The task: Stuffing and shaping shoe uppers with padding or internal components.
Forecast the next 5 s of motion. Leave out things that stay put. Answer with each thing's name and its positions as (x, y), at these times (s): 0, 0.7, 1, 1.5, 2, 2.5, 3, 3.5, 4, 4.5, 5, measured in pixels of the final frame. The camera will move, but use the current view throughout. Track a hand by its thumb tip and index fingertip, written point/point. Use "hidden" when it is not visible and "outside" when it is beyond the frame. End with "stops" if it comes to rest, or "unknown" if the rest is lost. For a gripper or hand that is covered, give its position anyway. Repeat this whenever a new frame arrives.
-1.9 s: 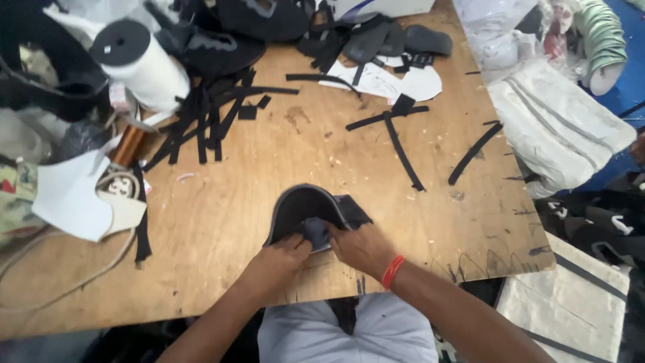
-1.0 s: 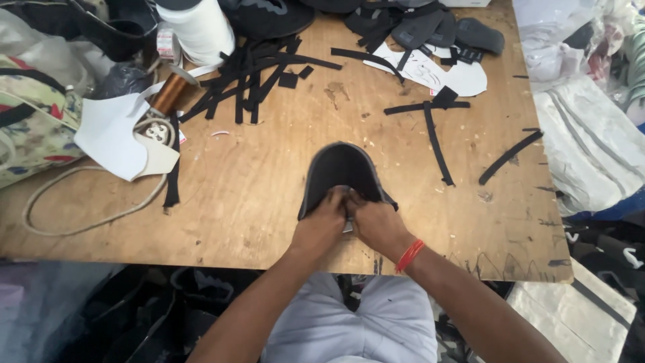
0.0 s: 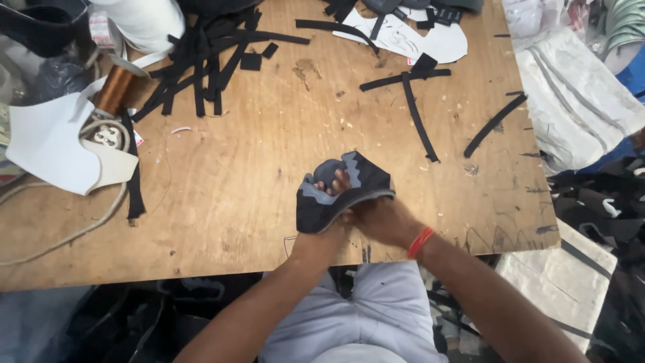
black and grey shoe upper: (343, 190) (349, 187) (303, 175) (272, 192) (272, 198) (271, 200) (273, 195) (279, 187) (274, 192) (276, 193) (282, 190)
left hand: (339, 205)/(343, 177) (343, 243)/(344, 234) (319, 191)/(321, 181) (303, 204)/(303, 196) (289, 202)/(294, 176) (291, 196)/(291, 181) (293, 192)/(296, 173) (296, 188)/(302, 178) (298, 198)/(294, 194) (302, 202)/(302, 188) (297, 205)/(300, 194)
right hand: (347, 218)/(330, 190) (350, 206)/(336, 192) (324, 220)/(314, 203) (311, 193)/(312, 186) (314, 197)/(311, 189) (309, 197)/(307, 185) (313, 191)/(312, 178) (321, 189)/(315, 176) (316, 186)/(318, 184) (312, 197)/(313, 185) (313, 196)/(310, 185)

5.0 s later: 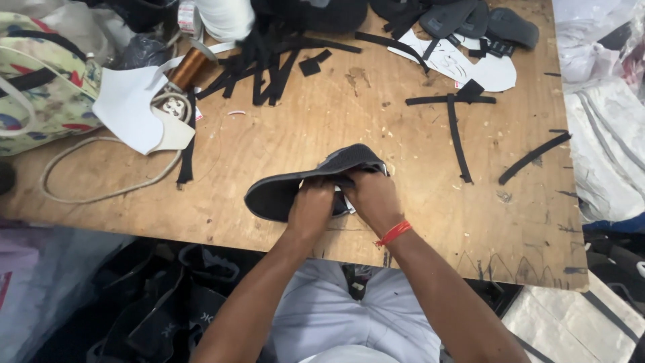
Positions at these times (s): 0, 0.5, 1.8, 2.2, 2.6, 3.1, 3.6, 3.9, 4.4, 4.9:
black and grey shoe upper: (315, 176) (318, 176) (325, 182) (324, 180) (322, 178) (329, 188) (330, 192) (334, 194) (314, 187) (366, 176)
left hand: (327, 194)/(330, 184) (326, 200)/(330, 169) (341, 179)/(345, 170) (340, 187)/(347, 165) (343, 180)/(347, 165) (341, 186)/(346, 178) (337, 213)/(336, 184) (340, 247)/(337, 234) (335, 206)/(318, 175) (331, 190)/(334, 186)
right hand: (344, 186)/(342, 175) (353, 195)/(346, 183) (363, 190)/(357, 182) (357, 197)/(351, 191) (352, 197)/(347, 189) (353, 213)/(349, 204) (345, 228)/(345, 209) (334, 210)/(327, 189) (362, 184)/(342, 161) (356, 188)/(343, 171)

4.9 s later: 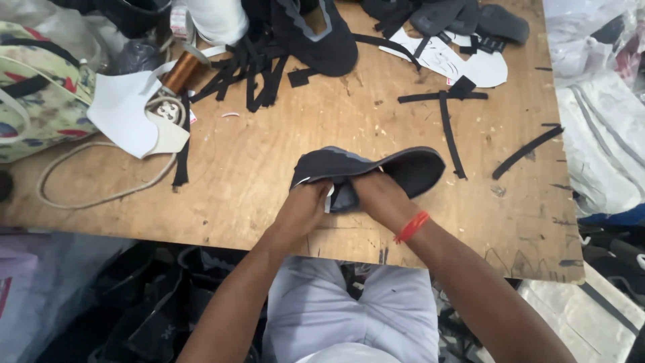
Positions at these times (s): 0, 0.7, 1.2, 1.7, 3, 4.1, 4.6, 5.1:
black and grey shoe upper: (363, 173) (371, 175) (366, 172) (366, 170) (367, 181) (349, 186) hidden hidden
black and grey shoe upper: (315, 35) (315, 35) (315, 35) (315, 35) (315, 35) (315, 35) outside outside
left hand: (328, 188)/(331, 184) (343, 185)/(343, 176) (334, 190)/(331, 188) (332, 199)/(336, 185) (360, 232)/(349, 191) (345, 196)/(385, 168) unknown
right hand: (353, 185)/(339, 169) (353, 180)/(346, 170) (339, 190)/(340, 171) (361, 172)/(357, 164) (371, 191)/(358, 171) (324, 229)/(315, 211) (315, 54)/(318, 25) (324, 68)/(334, 38)

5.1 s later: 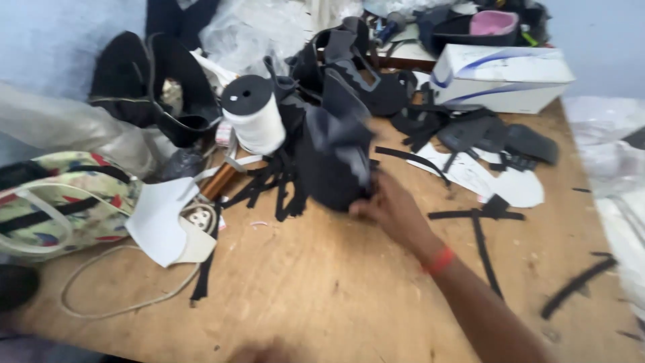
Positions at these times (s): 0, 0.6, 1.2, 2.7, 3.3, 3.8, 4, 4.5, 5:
black and grey shoe upper: (338, 156) outside outside (419, 326) (398, 274) (408, 300) (412, 317) (417, 333) (425, 332)
right hand: (354, 210)/(364, 181) outside outside (410, 320)/(414, 303) (405, 288)/(399, 283) (393, 310)/(403, 309) (400, 321)/(401, 317) (409, 324)/(395, 323) (406, 332)/(407, 322)

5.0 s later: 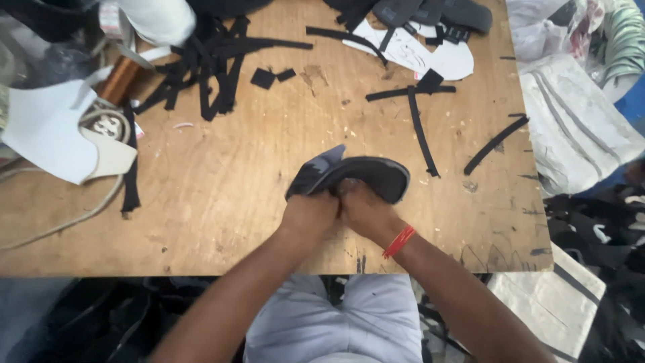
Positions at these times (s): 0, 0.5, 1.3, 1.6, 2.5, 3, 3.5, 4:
black and grey shoe upper: (348, 179) (313, 162) (312, 181) (318, 178) (331, 190) (349, 185) (296, 194) (300, 203)
left hand: (336, 207)/(334, 198) (299, 194)/(307, 185) (307, 215)/(314, 185) (310, 208)/(318, 188) (316, 239)/(323, 216) (339, 232)/(345, 218) (302, 198)/(308, 185) (308, 211)/(320, 182)
right hand: (338, 200)/(339, 193) (340, 218)/(324, 195) (338, 217)/(324, 189) (339, 210)/(330, 187) (339, 198)/(332, 193) (350, 200)/(337, 184) (327, 215)/(330, 198) (342, 211)/(335, 203)

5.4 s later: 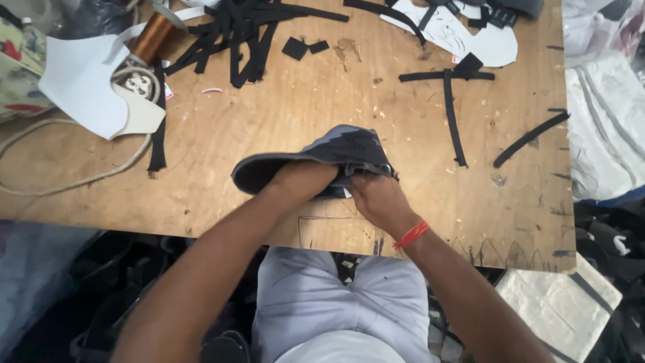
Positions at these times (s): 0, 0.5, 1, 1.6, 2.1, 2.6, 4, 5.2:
black and grey shoe upper: (317, 161) (323, 177) (324, 172) (329, 184) (312, 188) (316, 153) (341, 170) (292, 145)
left hand: (339, 159)/(339, 156) (334, 208)/(344, 173) (331, 209)/(323, 160) (343, 242)/(344, 208) (351, 242)/(344, 199) (350, 182)/(319, 142) (317, 185)/(328, 194) (279, 177)/(296, 174)
right hand: (349, 185)/(356, 187) (334, 223)/(341, 191) (331, 222)/(332, 186) (333, 201)/(325, 179) (348, 184)/(350, 154) (369, 178)/(364, 165) (354, 241)/(350, 221) (358, 244)/(351, 225)

